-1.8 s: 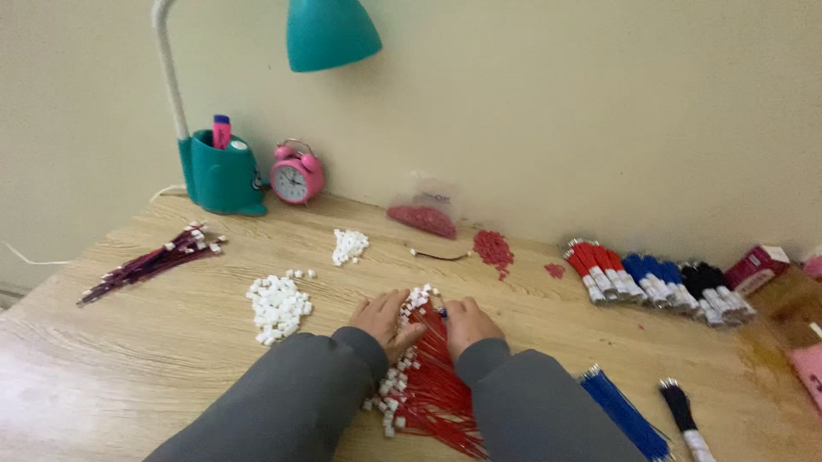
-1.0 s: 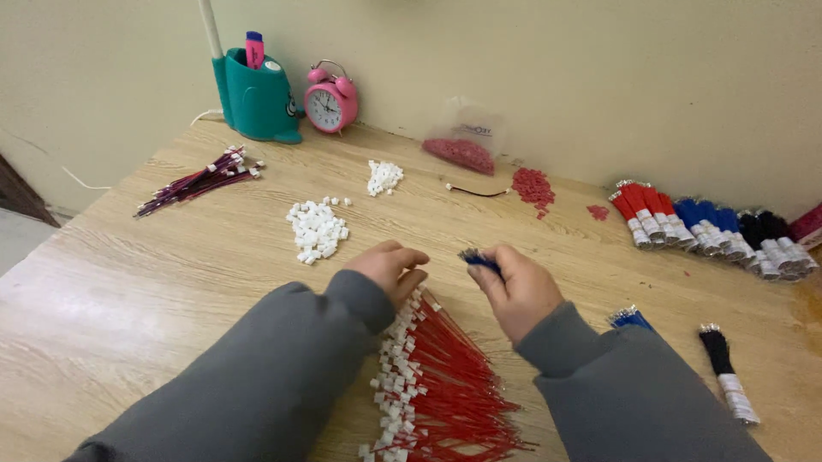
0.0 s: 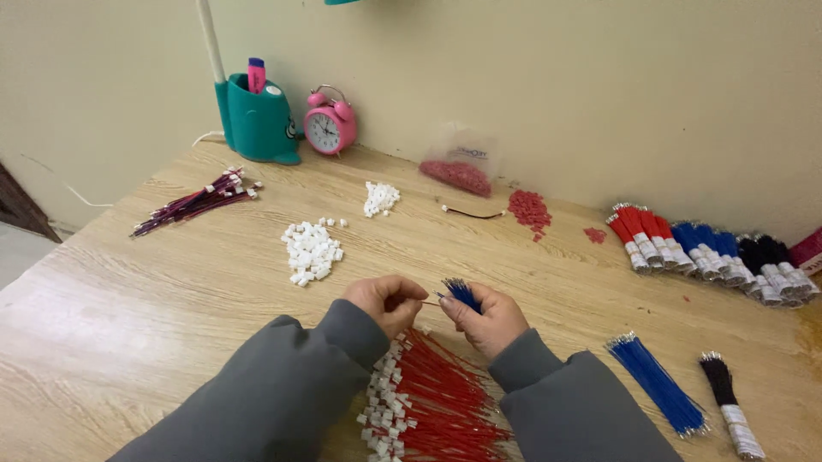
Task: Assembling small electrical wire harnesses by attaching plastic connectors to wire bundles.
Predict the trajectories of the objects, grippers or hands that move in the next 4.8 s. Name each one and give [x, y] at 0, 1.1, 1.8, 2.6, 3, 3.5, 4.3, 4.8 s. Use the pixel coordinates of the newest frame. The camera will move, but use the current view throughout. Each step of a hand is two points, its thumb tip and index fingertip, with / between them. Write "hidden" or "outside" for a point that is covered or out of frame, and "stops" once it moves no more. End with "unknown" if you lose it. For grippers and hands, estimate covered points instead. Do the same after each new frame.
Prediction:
bundle of blue wires: [464, 295] [467, 292] [465, 303] [477, 300] [469, 299] [470, 298] [468, 295] [487, 269]
red wire with white connector: [428, 303] [431, 295] [429, 297] [433, 306] [431, 302] [430, 300] [435, 293] [446, 303]
left hand: [417, 307]/[423, 297] [422, 296]/[429, 290] [417, 299]/[425, 279] [420, 304]/[428, 282] [419, 303]/[424, 278] [418, 301]/[421, 277] [427, 293]/[429, 273] [422, 304]/[428, 286]
right hand: [442, 299]/[448, 307] [444, 298]/[446, 298] [443, 305]/[447, 304] [452, 301]/[456, 295] [447, 303]/[451, 297] [443, 302]/[447, 298] [448, 297]/[451, 294] [472, 273]/[477, 280]

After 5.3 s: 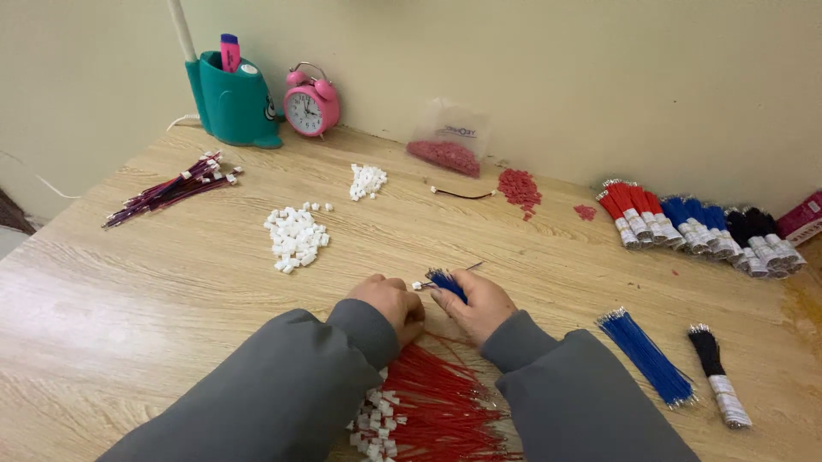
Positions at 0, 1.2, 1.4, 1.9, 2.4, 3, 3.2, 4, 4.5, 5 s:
bundle of blue wires: [448, 284] [460, 277] [459, 280] [458, 280] [453, 284] [452, 281] [450, 283] [483, 256] [441, 283] [445, 282]
red wire with white connector: [437, 338] [425, 282] [426, 282] [428, 284] [424, 284] [424, 284] [424, 285] [442, 294] [418, 287] [418, 287]
left hand: [421, 326]/[416, 319] [413, 282]/[423, 273] [414, 279]/[423, 269] [416, 284]/[424, 273] [414, 285]/[422, 274] [415, 285]/[420, 274] [417, 290]/[422, 278] [417, 287]/[420, 276] [409, 315]/[408, 302] [402, 315]/[409, 309]
right hand: [439, 288]/[444, 295] [438, 281]/[440, 275] [437, 287]/[438, 279] [437, 289]/[439, 283] [437, 288]/[440, 287] [434, 292]/[438, 287] [433, 292]/[435, 287] [468, 255]/[464, 268] [428, 292]/[438, 295] [430, 292]/[436, 305]

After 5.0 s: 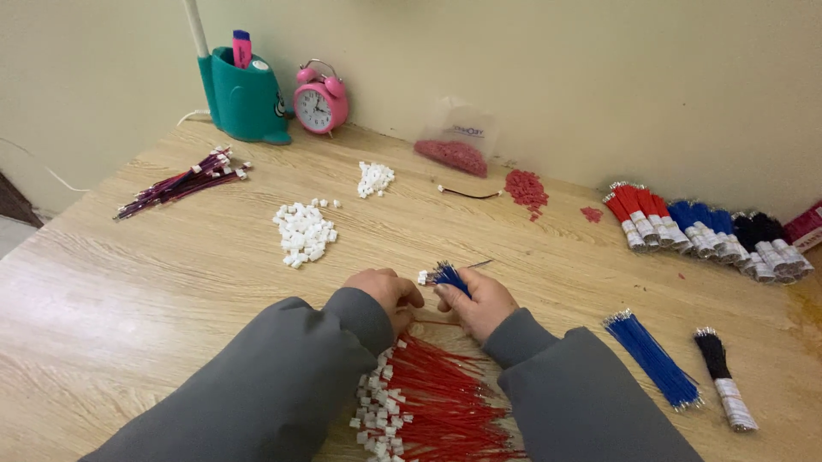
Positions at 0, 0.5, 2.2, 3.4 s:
red wire with white connector: [434, 322] [425, 283] hidden [431, 286]
left hand: [409, 312]/[415, 305] [424, 295]/[423, 272] [508, 377]/[506, 380] [417, 293]/[425, 277]
right hand: [437, 288]/[443, 302] [443, 288]/[442, 270] [507, 366]/[504, 367] [445, 294]/[448, 290]

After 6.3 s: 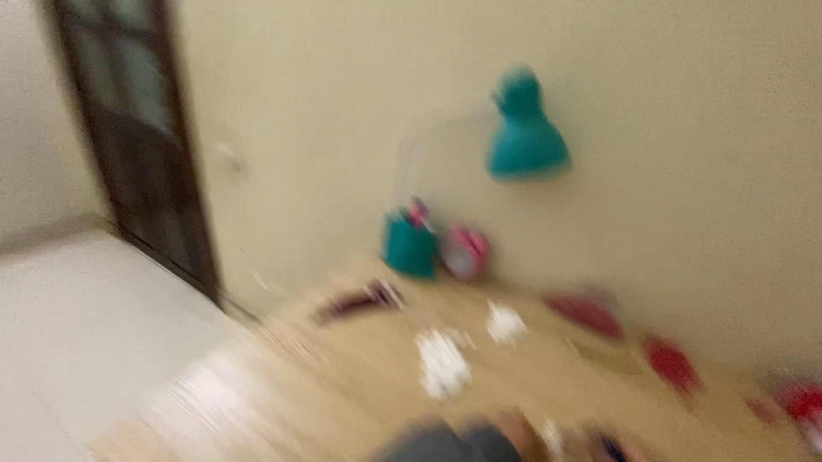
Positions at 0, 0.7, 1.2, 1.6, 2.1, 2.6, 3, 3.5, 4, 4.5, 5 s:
bundle of blue wires: [613, 448] [490, 311] [491, 317] [495, 314] [489, 317] [477, 326] [472, 330] [496, 299] [479, 315] stops
red wire with white connector: hidden hidden hidden [457, 317] [459, 325] [456, 325] [451, 332] [472, 344] [456, 319] stops
left hand: [496, 383]/[486, 383] [444, 333]/[446, 329] [441, 344]/[448, 334] [440, 316]/[445, 306] [445, 314]/[449, 304] [447, 314]/[448, 306] [446, 318]/[448, 307] [447, 326]/[448, 306] [433, 350]/[435, 344] [438, 334]/[445, 321] [446, 317]/[444, 314]
right hand: [581, 426]/[578, 420] [477, 320]/[478, 318] [477, 325]/[476, 322] [475, 324]/[476, 328] [472, 331]/[471, 326] [468, 332]/[470, 318] [465, 341]/[463, 321] [484, 309]/[486, 302] [471, 325]/[473, 323] [466, 331]/[468, 336] [466, 328]/[469, 335]

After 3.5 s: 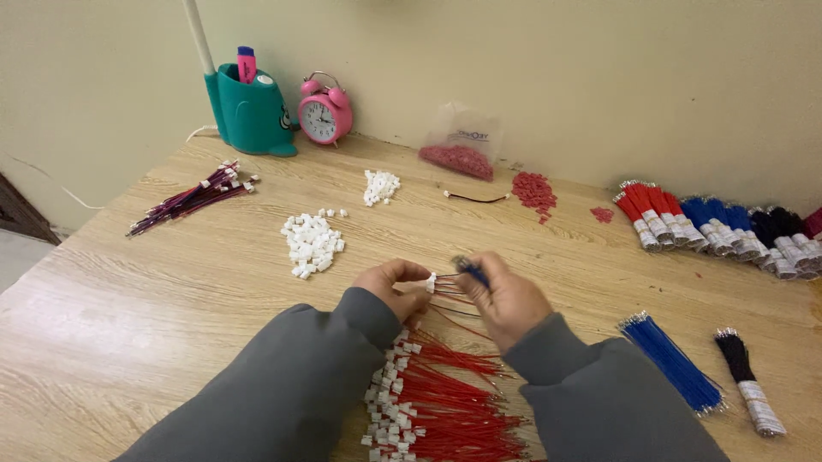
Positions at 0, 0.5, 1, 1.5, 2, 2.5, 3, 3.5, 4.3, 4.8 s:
bundle of blue wires: [473, 271] [457, 289] [456, 293] [456, 292] [468, 286] [468, 288] [465, 288] [463, 290] [463, 296] [462, 289]
red wire with white connector: [450, 316] [433, 292] stops
red wire with white connector: hidden hidden [426, 307] [435, 311] [434, 291] [435, 293] [436, 294] [442, 298] [430, 298] [430, 298]
left hand: [426, 300]/[428, 281] [414, 325]/[417, 319] [417, 308]/[425, 296] [425, 291]/[424, 288] [424, 285]/[430, 284] [428, 286]/[432, 284] [429, 286]/[433, 282] [435, 287]/[435, 279] [410, 321]/[417, 311] [418, 333]/[421, 330]
right hand: [460, 280]/[463, 274] [449, 298]/[452, 296] [443, 303]/[446, 309] [443, 300]/[447, 307] [448, 295]/[450, 294] [448, 298]/[451, 291] [445, 299]/[450, 295] [442, 296]/[442, 292] [457, 311]/[460, 320] [457, 288]/[456, 301]

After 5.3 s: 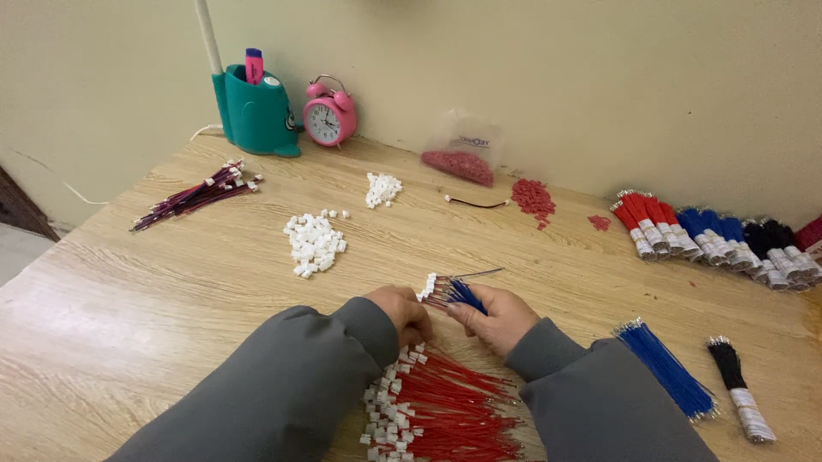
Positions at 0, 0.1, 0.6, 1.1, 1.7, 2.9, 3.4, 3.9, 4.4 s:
bundle of blue wires: [466, 296] [464, 297] [463, 298] [461, 296] [464, 293] [466, 293] [459, 294] [493, 261] [458, 293]
red wire with white connector: hidden hidden [433, 305] [436, 303] [434, 296] [438, 300] [436, 300] [454, 307] [434, 308]
left hand: [421, 334]/[426, 333] [423, 335]/[428, 332] [421, 303]/[432, 296] [431, 305]/[431, 296] [429, 297]/[430, 282] [428, 300]/[433, 291] [428, 297]/[431, 291] [430, 299]/[435, 290] [429, 339]/[422, 330]
right hand: [453, 304]/[457, 313] [448, 306]/[453, 313] [446, 308]/[449, 309] [441, 303]/[446, 301] [449, 302]/[448, 295] [451, 303]/[451, 296] [446, 301]/[449, 301] [476, 269]/[480, 279] [444, 303]/[452, 308]

